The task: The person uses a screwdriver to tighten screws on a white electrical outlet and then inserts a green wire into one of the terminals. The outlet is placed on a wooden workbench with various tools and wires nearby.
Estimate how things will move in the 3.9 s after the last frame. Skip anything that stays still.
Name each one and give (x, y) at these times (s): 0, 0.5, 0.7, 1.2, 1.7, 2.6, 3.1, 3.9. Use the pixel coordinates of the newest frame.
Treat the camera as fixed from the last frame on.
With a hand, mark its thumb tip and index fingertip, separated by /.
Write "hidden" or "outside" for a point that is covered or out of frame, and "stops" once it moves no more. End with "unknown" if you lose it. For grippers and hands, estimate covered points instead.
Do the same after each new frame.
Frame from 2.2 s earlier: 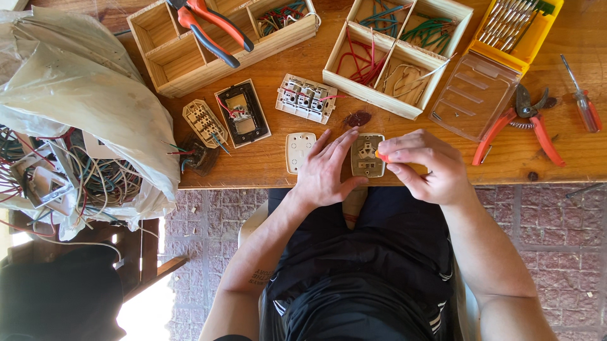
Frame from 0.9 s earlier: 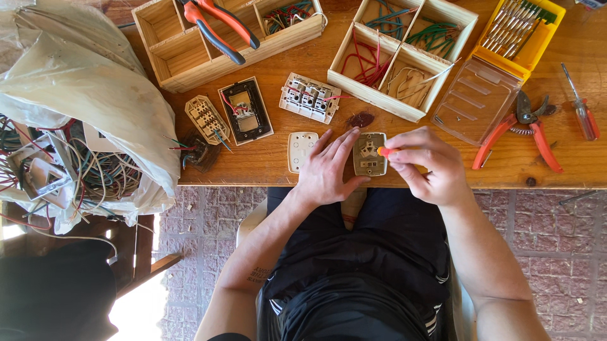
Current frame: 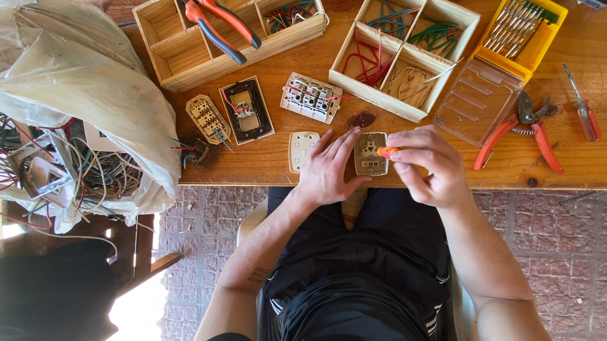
right hand: (396, 159)/(391, 158) (391, 158)/(388, 152) (386, 167)/(389, 154) (389, 161)/(386, 158) (389, 160)/(386, 156) (397, 157)/(390, 157) (391, 159)/(392, 148) (401, 159)/(391, 151)

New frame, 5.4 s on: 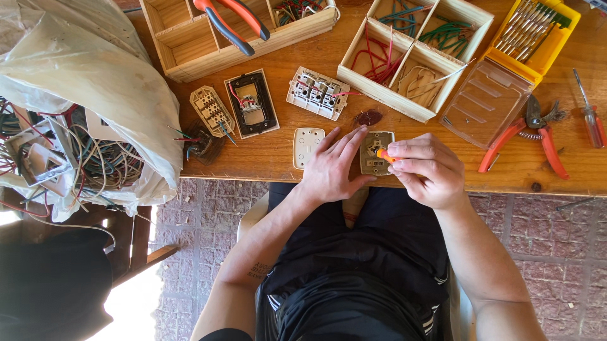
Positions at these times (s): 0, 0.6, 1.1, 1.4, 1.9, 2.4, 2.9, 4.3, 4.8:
right hand: (388, 164)/(392, 165) (385, 166)/(389, 165) (396, 160)/(386, 158) (399, 160)/(390, 157) (394, 169)/(395, 158) (392, 171)/(393, 162) (399, 168)/(392, 167) (397, 166)/(397, 161) (405, 161)/(396, 159)

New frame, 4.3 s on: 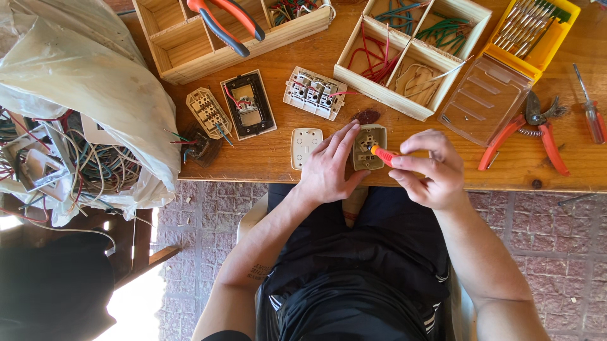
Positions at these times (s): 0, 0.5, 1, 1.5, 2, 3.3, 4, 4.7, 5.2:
orange-handled screwdriver: (381, 153) (381, 152) (382, 153) (381, 152) (382, 155) (382, 155) (393, 148) (386, 146) (387, 146)
right hand: (394, 166)/(394, 160) (403, 160)/(394, 158) (397, 173)/(391, 161) (398, 159)/(393, 157) (392, 168)/(393, 162) (385, 172)/(390, 167) (400, 157)/(401, 150) (396, 155)/(390, 154) (399, 162)/(396, 156)

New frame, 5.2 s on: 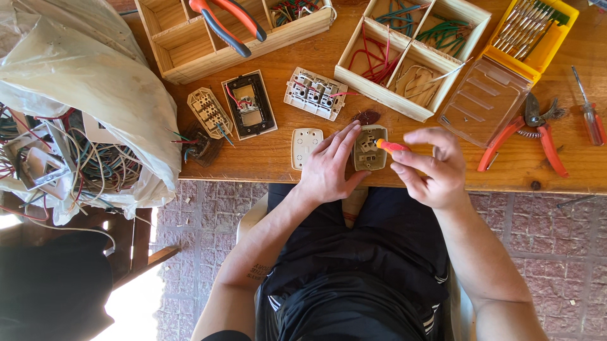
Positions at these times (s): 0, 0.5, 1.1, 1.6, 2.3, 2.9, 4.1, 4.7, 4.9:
orange-handled screwdriver: (387, 146) (388, 145) (391, 145) (399, 125) (389, 129) (392, 124) stops
beige outlet housing: (370, 148) (370, 148) (371, 148) (373, 148) (380, 148) (382, 140) stops
left hand: (368, 173)/(360, 126) (368, 173)/(360, 126) (368, 172)/(360, 125) (369, 173)/(362, 126) (378, 175)/(366, 126) (381, 167)/(375, 131) stops
right hand: (399, 162)/(396, 156) (408, 156)/(396, 150) (412, 155)/(404, 150) (423, 130)/(421, 133) (403, 149)/(403, 150) (468, 62)/(466, 59) (461, 37)/(449, 43) (461, 38)/(446, 44) (462, 31)/(447, 35)

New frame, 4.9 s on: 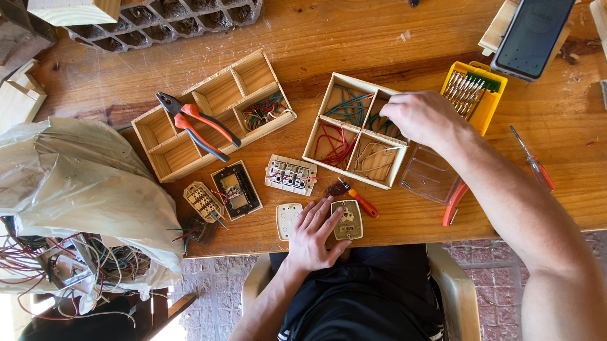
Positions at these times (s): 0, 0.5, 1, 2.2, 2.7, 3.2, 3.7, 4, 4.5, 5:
beige outlet housing: (346, 220) (347, 220) (348, 218) (339, 231) stops
short green wire: hidden hidden hidden (374, 199) (363, 208) (362, 217) (368, 221) (366, 226) (367, 221) (367, 221)
white outlet cover plate: (288, 222) (288, 222) (288, 222) (288, 222) (277, 226) (283, 240) stops
left hand: (350, 241)/(342, 210) (351, 241)/(343, 209) (350, 241)/(343, 208) (317, 221)/(321, 213) (316, 211)/(327, 207) (352, 232)/(358, 234) (350, 240)/(354, 239) stops
right hand: (401, 117)/(390, 119) (396, 123)/(385, 122) (403, 121)/(396, 125) (372, 201)/(374, 194) (359, 212)/(361, 206) (359, 218)/(355, 216) (363, 223)/(367, 223) (358, 230)/(360, 228) (362, 225)/(361, 223) (354, 226)/(360, 228)

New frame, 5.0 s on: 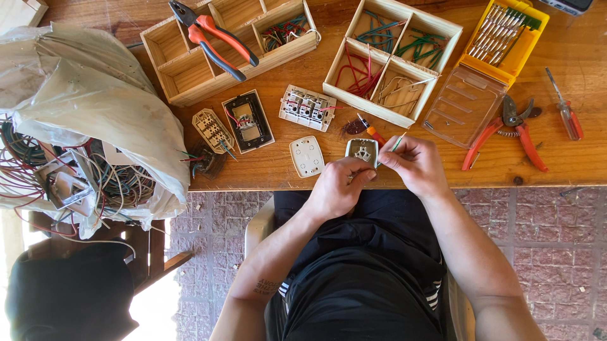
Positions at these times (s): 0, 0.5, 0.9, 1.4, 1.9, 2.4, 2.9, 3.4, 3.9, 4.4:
short green wire: (392, 151) (391, 151) (387, 158) (378, 168) (379, 168) (378, 169) (376, 169) (408, 128) (394, 126) (393, 146)
left hand: (370, 171)/(376, 172) (370, 175)/(377, 176) (357, 159)/(364, 159) (366, 168)/(368, 169) (362, 170)/(365, 170) (363, 168)/(363, 171) (360, 168)/(358, 170) (326, 159)/(326, 158) (366, 185)/(353, 135) (369, 187)/(355, 148)
right hand: (377, 157)/(383, 160) (375, 160)/(378, 157) (383, 165)/(385, 163) (382, 169)/(380, 164) (385, 167)/(387, 166) (389, 159)/(402, 176) (386, 163)/(395, 169) (411, 138)/(404, 136) (382, 138)/(383, 134) (381, 145)/(381, 140)

